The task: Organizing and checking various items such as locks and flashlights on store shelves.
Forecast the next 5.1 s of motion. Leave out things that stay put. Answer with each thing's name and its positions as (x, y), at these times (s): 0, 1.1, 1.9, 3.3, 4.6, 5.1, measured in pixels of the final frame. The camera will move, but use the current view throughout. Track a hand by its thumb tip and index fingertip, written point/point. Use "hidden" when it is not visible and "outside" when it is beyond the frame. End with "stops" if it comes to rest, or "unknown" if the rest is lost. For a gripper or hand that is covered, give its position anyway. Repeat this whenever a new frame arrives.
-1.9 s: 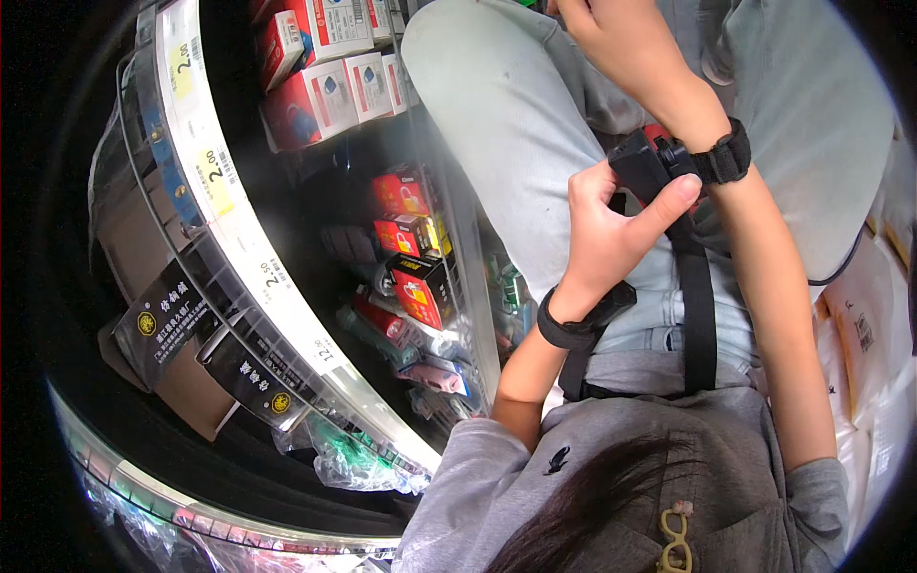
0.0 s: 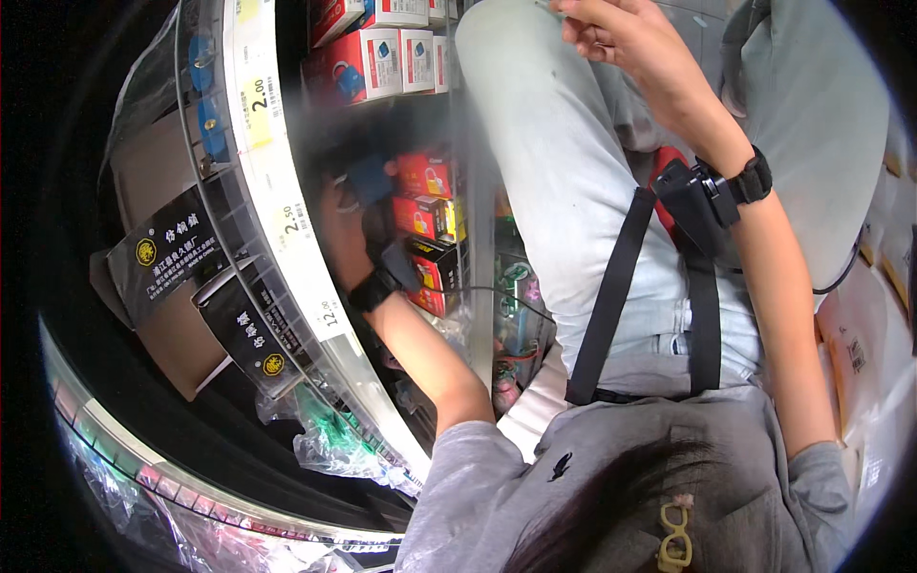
blue padlock: (367, 180) (474, 130) (563, 75) (609, 99) (677, 127) (667, 140)
small metal key: hidden hidden (629, 118) (666, 142) hidden hidden
left hand: (322, 180)/(334, 171) (437, 142)/(427, 111) (575, 72)/(583, 4) (617, 98)/(633, 12) (716, 178)/(719, 156) (701, 164)/(713, 151)
right hand: (571, 2)/(559, 9) (496, 120)/(498, 145) (621, 90)/(627, 124) (656, 149)/(649, 147) (660, 51)/(649, 20) (653, 40)/(658, 43)

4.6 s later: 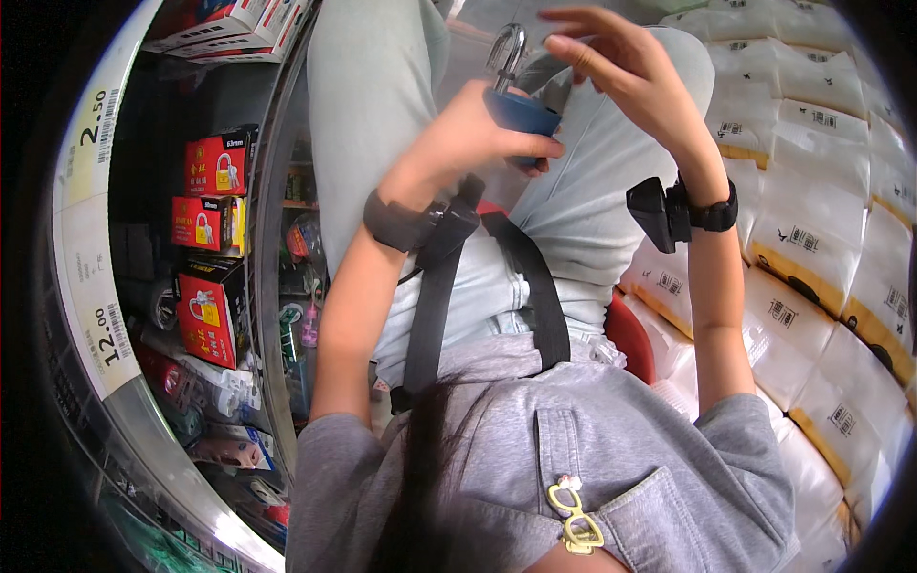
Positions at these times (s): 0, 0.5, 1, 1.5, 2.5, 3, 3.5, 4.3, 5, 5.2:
blue padlock: (520, 109) (519, 114) (524, 105) (518, 110) (510, 108) (496, 93) (500, 75) (495, 84) (479, 88) (488, 83)
small metal key: hidden hidden hidden hidden (500, 161) (498, 146) hidden hidden (482, 142) (480, 138)
left hand: (557, 147)/(553, 134) (564, 124)/(559, 124) (559, 155)/(532, 124) (558, 151)/(529, 121) (537, 81)/(545, 92) (535, 80)/(520, 67) (547, 99)/(494, 45) (550, 86)/(500, 41) (488, 56)/(475, 43) (469, 47)/(513, 81)
right hand: (554, 37)/(541, 19) (536, 33)/(529, 40) (569, 60)/(562, 53) (562, 62)/(558, 59) (515, 38)/(513, 34) (514, 16)/(475, 1) (511, 13)/(476, 2) (522, 37)/(501, 15) (503, 125)/outside (510, 120)/outside

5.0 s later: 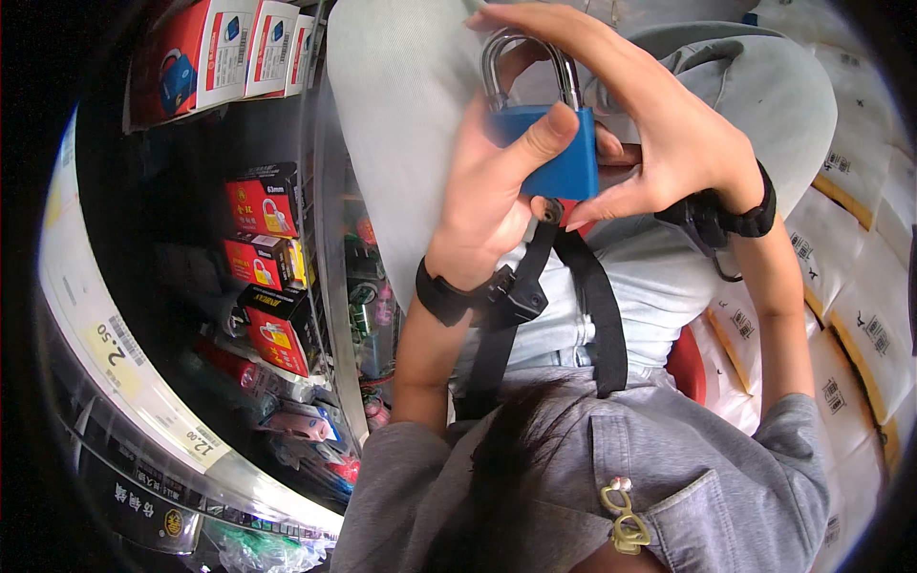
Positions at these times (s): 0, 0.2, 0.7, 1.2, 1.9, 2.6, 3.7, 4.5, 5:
blue padlock: (546, 140) (554, 148) (581, 156) (584, 135) (481, 26) (512, 37) (517, 50) (601, 255) (564, 248)
small metal key: (549, 211) (543, 224) (558, 223) (575, 222) (563, 64) (572, 76) (567, 95) (556, 216) (545, 292)
left hand: (555, 103)/(540, 53) (523, 104)/(593, 118) (614, 259)/(517, 28) (611, 228)/outside (440, 24)/outside (492, 27)/(518, 8) (501, 54)/(479, 15) (601, 261)/(603, 191) (575, 243)/(518, 140)
right hand: (576, 191)/(503, 10) (583, 196)/outside (580, 226)/outside (583, 192)/(581, 15) (586, 86)/(568, 40) (563, 85)/(576, 94) (577, 74)/(562, 128) (688, 230)/(570, 131) (583, 169)/(596, 160)

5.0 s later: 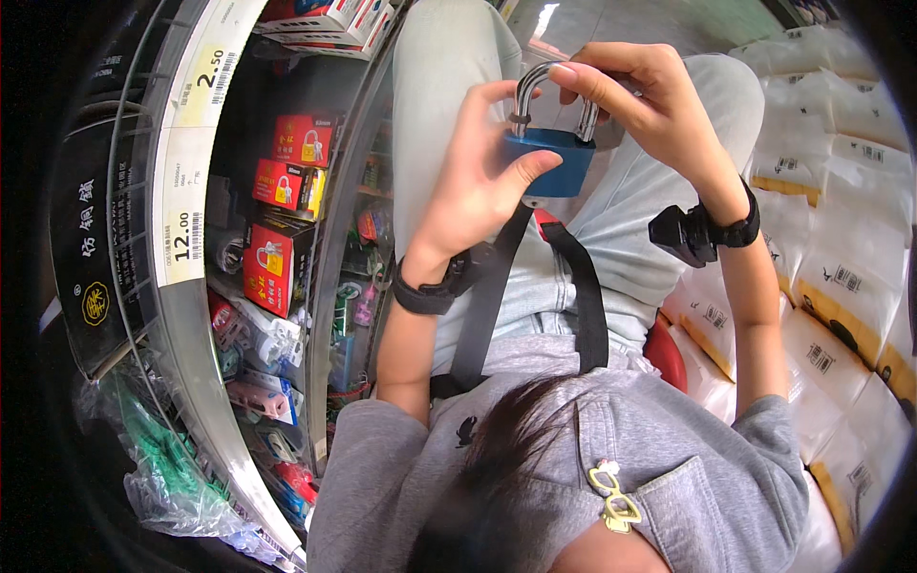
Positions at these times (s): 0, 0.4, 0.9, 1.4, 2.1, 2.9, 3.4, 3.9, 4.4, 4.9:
blue padlock: (550, 152) (556, 166) (558, 159) (539, 125) (546, 100) (566, 105) (493, 149) (332, 174) (292, 86) (321, 83)
small metal key: (534, 202) (550, 219) (561, 212) hidden hidden hidden hidden hidden hidden (338, 107)
left hand: (558, 154)/(523, 89) (567, 159)/(534, 94) (560, 141)/(520, 71) (521, 106)/(509, 66) (482, 77)/(525, 64) (556, 202)/(549, 39) (492, 140)/(488, 116) (279, 177)/(285, 139) (244, 93)/(258, 98) (278, 78)/(277, 74)
right hand: (560, 71)/(570, 90) (559, 81)/(562, 87) (555, 76)/(551, 80) (517, 155)/(540, 31) (515, 157)/(528, 40) (527, 152)/(549, 54) (499, 185)/(472, 74) (330, 195)/(336, 190) (358, 129)/(340, 139) (388, 173)/(356, 188)

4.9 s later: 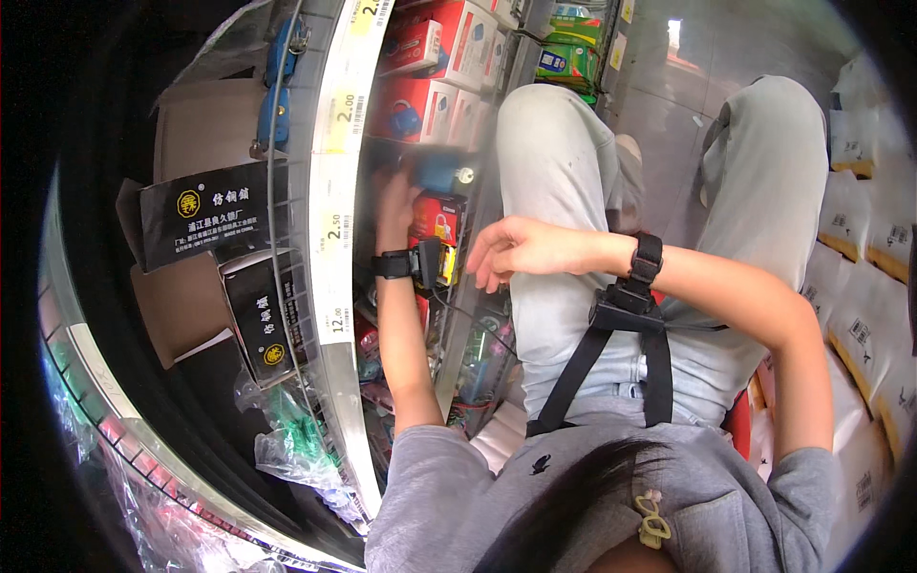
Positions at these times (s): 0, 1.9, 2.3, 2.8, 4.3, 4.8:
left hand: (406, 154)/(405, 148) (335, 113)/(333, 104) (349, 119)/(333, 107) (336, 224)/(327, 205) (347, 155)/(325, 141) (369, 225)/(342, 204)
right hand: (495, 264)/(472, 271) (474, 261)/(471, 266) (473, 88)/(478, 51) (489, 86)/(465, 68) (491, 91)/(470, 87) (487, 104)/(469, 91)

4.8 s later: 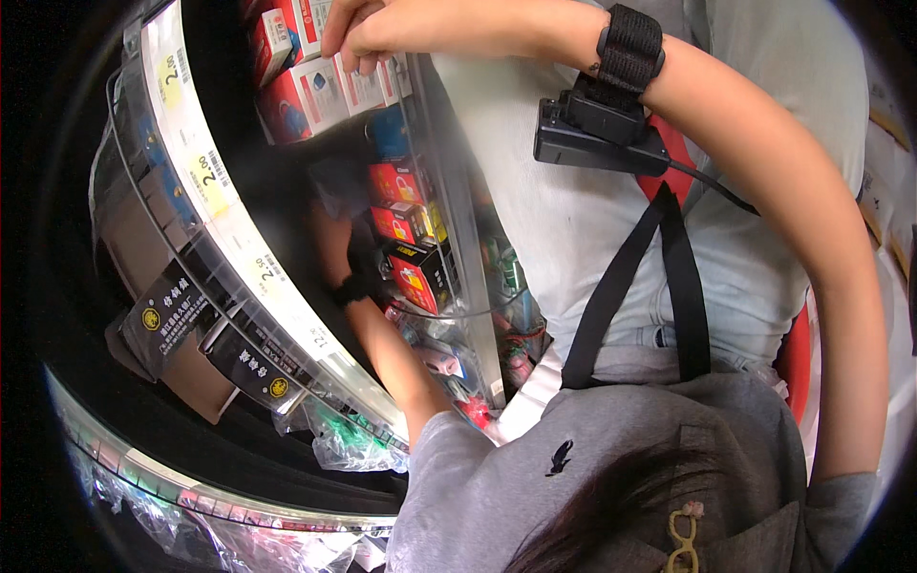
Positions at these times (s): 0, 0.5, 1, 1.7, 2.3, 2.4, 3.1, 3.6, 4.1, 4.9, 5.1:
clear plastic box with hinged lid: (340, 186) (336, 188) (389, 243) (499, 247) (540, 222) (550, 202) (558, 224) (555, 227) (597, 242) (603, 234) (602, 230)
black headlamp with strap: hidden hidden hidden (506, 237) (540, 218) (551, 204) (754, 164) (839, 305) (706, 258) (583, 246) (581, 244)
left hand: (354, 199)/(322, 190) (365, 196)/(324, 172) (432, 264)/(314, 230) (336, 277)/(359, 180) (428, 193)/(456, 147) (441, 181)/(467, 142) (463, 195)/(503, 158) (448, 203)/(488, 154) (513, 198)/(547, 145) (528, 199)/(548, 161) (525, 204)/(541, 158)
right hand: (351, 59)/(332, 54) (342, 61)/(328, 54) (420, 172)/(365, 95) (561, 262)/(497, 103) (578, 328)/(593, 79) (579, 288)/(592, 92) (862, 133)/(727, 57) unknown

